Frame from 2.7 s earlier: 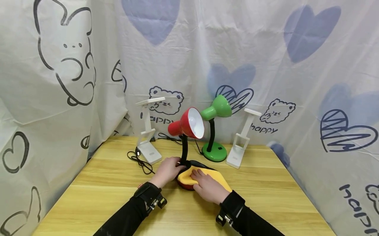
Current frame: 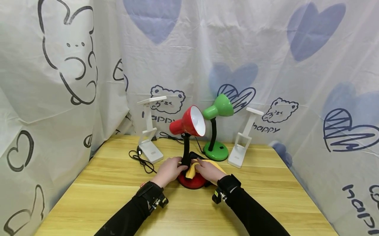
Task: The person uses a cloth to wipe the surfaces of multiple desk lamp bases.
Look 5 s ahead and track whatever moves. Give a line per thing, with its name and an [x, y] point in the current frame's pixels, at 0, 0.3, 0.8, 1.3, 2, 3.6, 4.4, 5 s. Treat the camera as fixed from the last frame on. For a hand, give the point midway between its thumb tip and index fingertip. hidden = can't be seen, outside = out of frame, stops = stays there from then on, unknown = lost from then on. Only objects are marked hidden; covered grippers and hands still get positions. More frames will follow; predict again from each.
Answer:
yellow cloth with black edge: [201, 167] [203, 163] [203, 165] [208, 182] [209, 183] [196, 163] [207, 184] [207, 175]
right hand: [192, 162] [190, 161] [192, 160] [199, 176] [201, 170] [185, 156] [204, 187] [198, 161]

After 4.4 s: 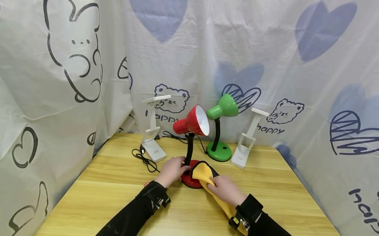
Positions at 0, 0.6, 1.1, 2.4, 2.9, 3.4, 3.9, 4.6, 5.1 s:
yellow cloth with black edge: [211, 184] [210, 175] hidden [213, 169] [225, 185] [214, 178] [212, 173] [213, 184] [205, 184]
right hand: [208, 188] [201, 161] unknown

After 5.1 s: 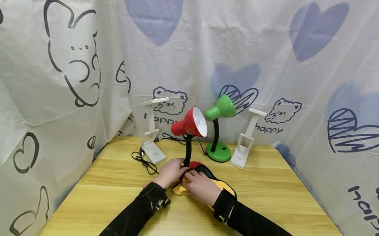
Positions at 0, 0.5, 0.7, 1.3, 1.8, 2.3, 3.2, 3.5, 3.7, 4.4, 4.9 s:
yellow cloth with black edge: [205, 184] [208, 185] [217, 184] [231, 175] [232, 175] [211, 185] [214, 195] [222, 182] [233, 174] [223, 182] [202, 202]
right hand: [182, 189] [192, 191] [199, 189] [210, 180] [210, 179] [194, 189] [193, 192] [206, 186] [211, 180] [199, 189] [181, 186]

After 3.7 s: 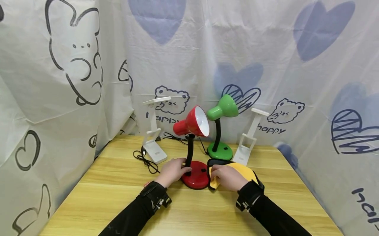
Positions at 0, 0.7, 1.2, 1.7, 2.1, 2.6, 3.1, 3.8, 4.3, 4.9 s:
yellow cloth with black edge: [235, 174] [224, 182] [204, 202] [214, 199] [227, 194] [215, 174] [203, 169] [208, 178] [214, 181] [212, 188]
right hand: [212, 180] [200, 189] [183, 185] [194, 193] [208, 187] [202, 161] [192, 152] [189, 165] [195, 179] [195, 180]

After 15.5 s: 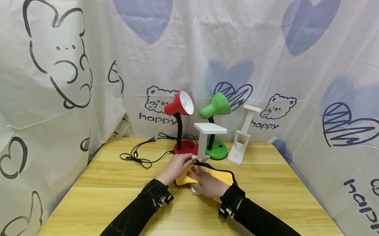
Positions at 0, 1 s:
yellow cloth with black edge: [206, 176] [209, 195]
right hand: [188, 179] [193, 200]

